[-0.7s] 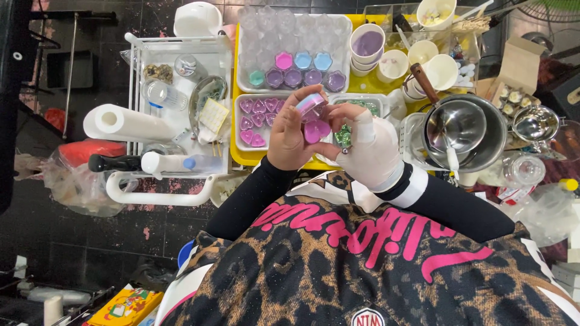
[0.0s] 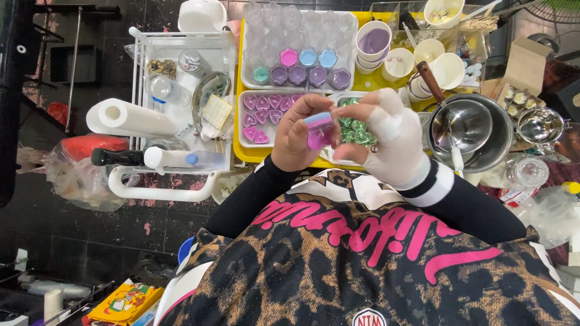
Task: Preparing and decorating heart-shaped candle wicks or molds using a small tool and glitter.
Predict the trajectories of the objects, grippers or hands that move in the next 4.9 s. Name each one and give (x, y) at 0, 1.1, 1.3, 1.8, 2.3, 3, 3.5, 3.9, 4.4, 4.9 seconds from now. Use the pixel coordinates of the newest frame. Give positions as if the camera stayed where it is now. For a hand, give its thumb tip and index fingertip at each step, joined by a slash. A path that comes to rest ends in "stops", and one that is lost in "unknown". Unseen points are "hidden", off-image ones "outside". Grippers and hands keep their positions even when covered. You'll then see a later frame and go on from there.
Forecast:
pink heart-shaped container with blue wax: (319, 129) (327, 141) (324, 140) (321, 136) (324, 138) (321, 141) (323, 144) (325, 143) (323, 145) (319, 147)
long thin metal tool: hidden hidden hidden (415, 68) (396, 85) (374, 105) (380, 116) (386, 126) (343, 142) (338, 140)
left hand: (299, 125)/(327, 104) (312, 134)/(334, 119) (307, 137)/(329, 124) (314, 128)/(327, 118) (322, 137)/(349, 84) (317, 139)/(348, 83) (320, 143)/(350, 84) (322, 144)/(353, 87) (321, 145)/(351, 88) (316, 147)/(346, 91)
right hand: (331, 158)/(344, 111) (334, 153)/(340, 124) (376, 167)/(371, 120) (485, 215)/(436, 167) (444, 170)/(406, 180) (466, 157)/(418, 173) (409, 165)/(398, 186) (431, 166)/(406, 181) (403, 169)/(397, 189) (393, 166)/(390, 186)

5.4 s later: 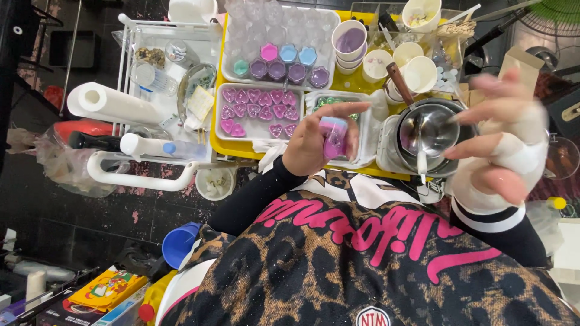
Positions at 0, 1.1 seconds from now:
pink heart-shaped container with blue wax: (333, 136) (390, 151)
left hand: (305, 120)/(363, 109) (372, 159)/(390, 119)
right hand: (524, 202)/(455, 146) (394, 182)/(401, 126)

